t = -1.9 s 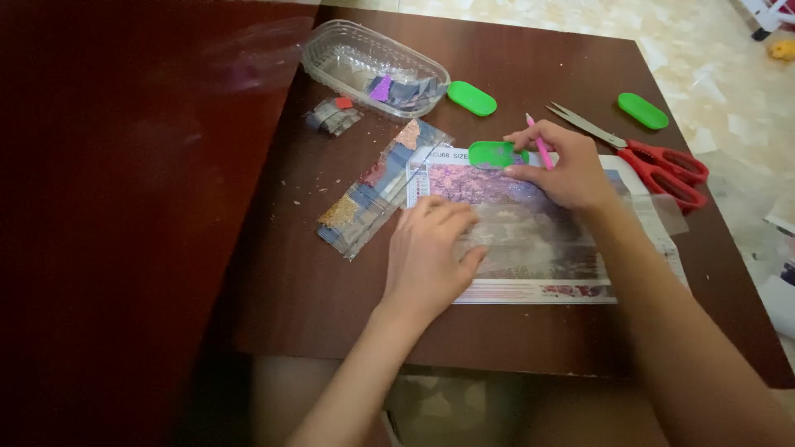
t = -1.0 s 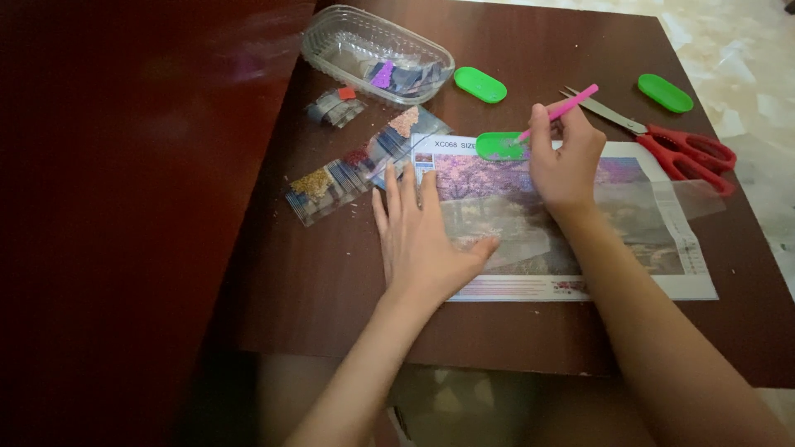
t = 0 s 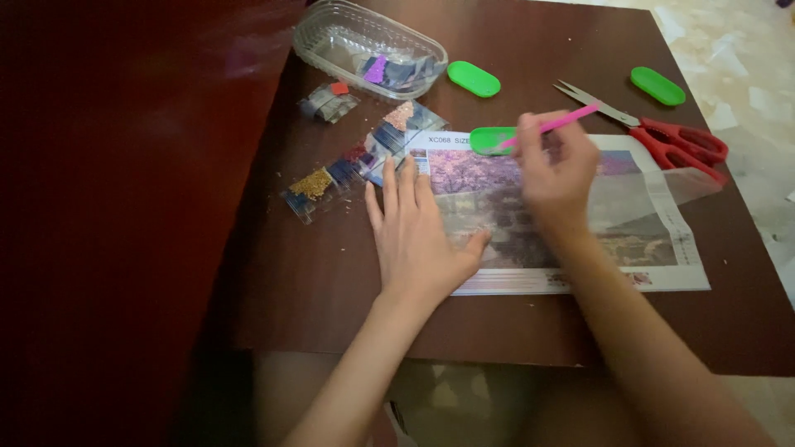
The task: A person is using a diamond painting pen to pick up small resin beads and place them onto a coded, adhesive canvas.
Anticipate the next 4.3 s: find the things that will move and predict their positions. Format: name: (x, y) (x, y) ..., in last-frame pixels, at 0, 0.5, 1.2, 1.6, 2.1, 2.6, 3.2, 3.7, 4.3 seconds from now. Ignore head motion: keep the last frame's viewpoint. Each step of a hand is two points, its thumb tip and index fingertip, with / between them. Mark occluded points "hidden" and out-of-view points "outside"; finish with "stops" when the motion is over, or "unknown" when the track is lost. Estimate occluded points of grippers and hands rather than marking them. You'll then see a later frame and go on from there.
pink diamond painting pen: (547, 127) (520, 156) (513, 153) (490, 143) (485, 145) (558, 116) (531, 119) (514, 127) (485, 143)
right hand: (526, 123)/(518, 128) (484, 152)/(491, 156) (491, 144)/(486, 154) (466, 139)/(463, 153) (457, 147)/(456, 158) (545, 103)/(530, 124) (513, 110)/(508, 129) (490, 122)/(485, 139) (460, 141)/(459, 154)

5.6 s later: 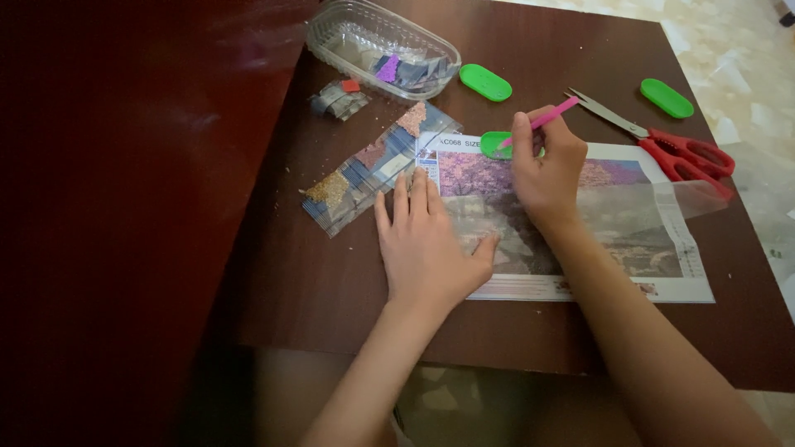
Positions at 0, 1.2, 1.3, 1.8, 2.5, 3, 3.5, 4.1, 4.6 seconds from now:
pink diamond painting pen: (537, 123) (499, 136) (499, 136) (509, 132) (544, 118) (542, 119) (496, 133) (492, 134) (560, 117)
right hand: (522, 115)/(516, 132) (474, 135)/(473, 148) (474, 135)/(471, 148) (483, 129)/(480, 143) (530, 111)/(524, 128) (529, 109)/(520, 127) (472, 132)/(472, 150) (465, 134)/(466, 151) (546, 106)/(537, 121)

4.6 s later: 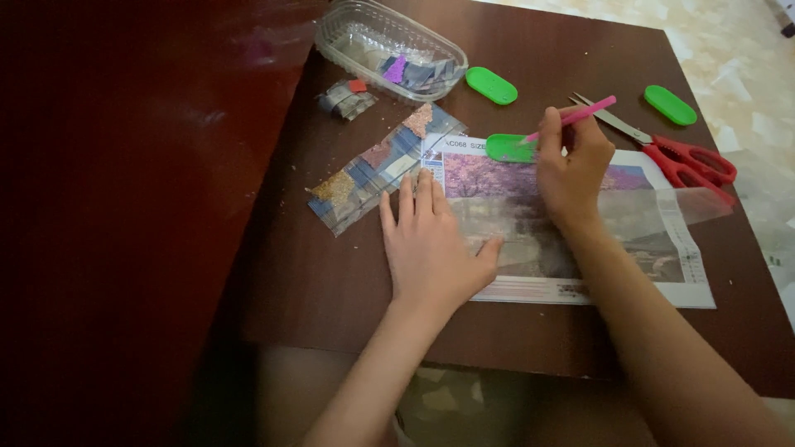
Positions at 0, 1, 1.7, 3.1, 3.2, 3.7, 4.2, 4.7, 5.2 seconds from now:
pink diamond painting pen: (568, 120) (550, 124) (506, 137) (483, 195) (483, 195) (577, 132) (562, 121) (560, 121) (532, 144)
left hand: (494, 243)/(435, 186) (494, 246)/(435, 185) (495, 246)/(435, 184) (479, 254)/(432, 185) (480, 255)/(433, 185) (488, 244)/(436, 183) stops
right hand: (554, 110)/(544, 124) (530, 115)/(523, 133) (481, 137)/(478, 151) (470, 181)/(455, 178) (471, 180)/(455, 174) (564, 117)/(539, 118) (539, 119)/(534, 137) (538, 120)/(531, 137) (500, 141)/(495, 158)

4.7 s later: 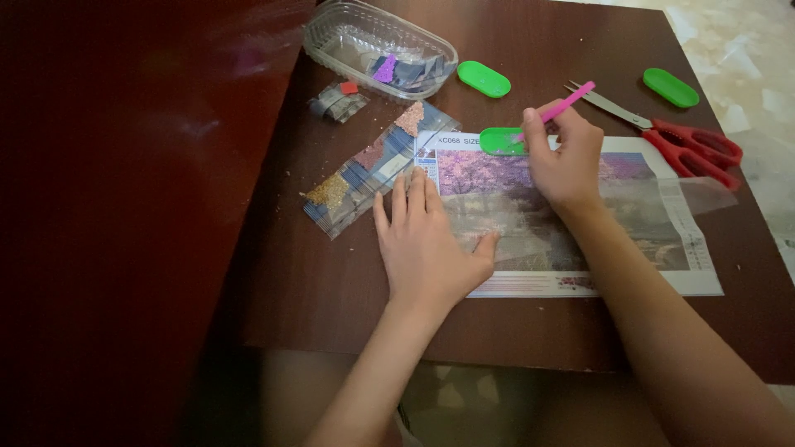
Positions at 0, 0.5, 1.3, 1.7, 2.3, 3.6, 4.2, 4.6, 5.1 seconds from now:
pink diamond painting pen: (553, 112) (523, 137) (509, 143) (520, 139) (553, 112) (540, 124) (541, 123) (546, 135) (550, 142)
right hand: (531, 112)/(525, 129) (490, 135)/(486, 153) (479, 149)/(479, 158) (487, 141)/(483, 157) (528, 111)/(522, 130) (516, 121)/(515, 138) (518, 120)/(515, 136) (520, 128)/(508, 145) (522, 135)/(513, 152)

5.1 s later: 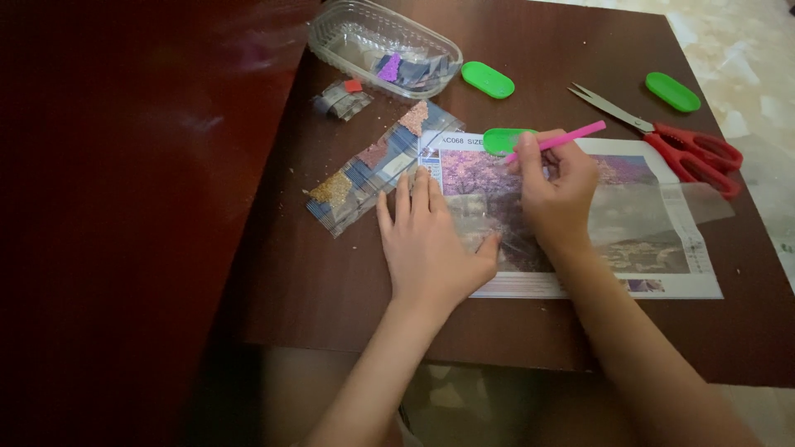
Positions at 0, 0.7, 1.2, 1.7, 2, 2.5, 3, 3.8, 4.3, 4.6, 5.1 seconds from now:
pink diamond painting pen: (553, 142) (550, 139) (528, 128) (532, 129) (544, 127) (544, 128) (547, 130) (548, 130) (543, 130) (542, 129) (534, 130)
left hand: (495, 239)/(431, 181) (494, 243)/(431, 180) (491, 245)/(431, 180) (490, 247)/(428, 180) (489, 239)/(429, 179) (491, 240)/(431, 179) (509, 238)/(459, 163) (510, 219)/(456, 162) stops
right hand: (525, 134)/(516, 151) (525, 131)/(514, 148) (501, 128)/(498, 150) (509, 127)/(503, 148) (520, 121)/(510, 139) (519, 122)/(510, 140) (522, 127)/(514, 138) (521, 127)/(513, 138) (519, 130)/(510, 136) (516, 130)/(508, 136) (507, 135)/(500, 141)

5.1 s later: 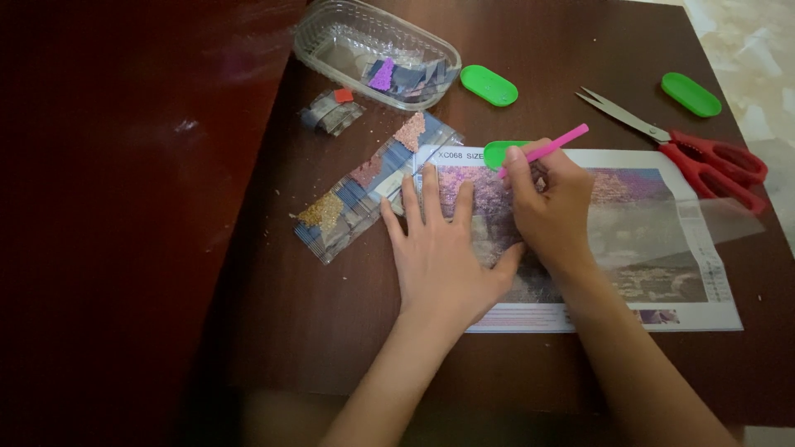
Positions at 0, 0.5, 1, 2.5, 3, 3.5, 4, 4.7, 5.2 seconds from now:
pink diamond painting pen: (543, 150) (540, 150) (540, 150) (540, 149) (540, 151) (546, 151) (536, 153) (580, 146) (546, 124)
right hand: (513, 155)/(506, 162) (511, 156)/(504, 162) (512, 156)/(504, 161) (508, 157)/(504, 158) (510, 157)/(506, 161) (518, 156)/(511, 160) (508, 162)/(507, 156) (549, 141)/(538, 152) (521, 127)/(515, 138)

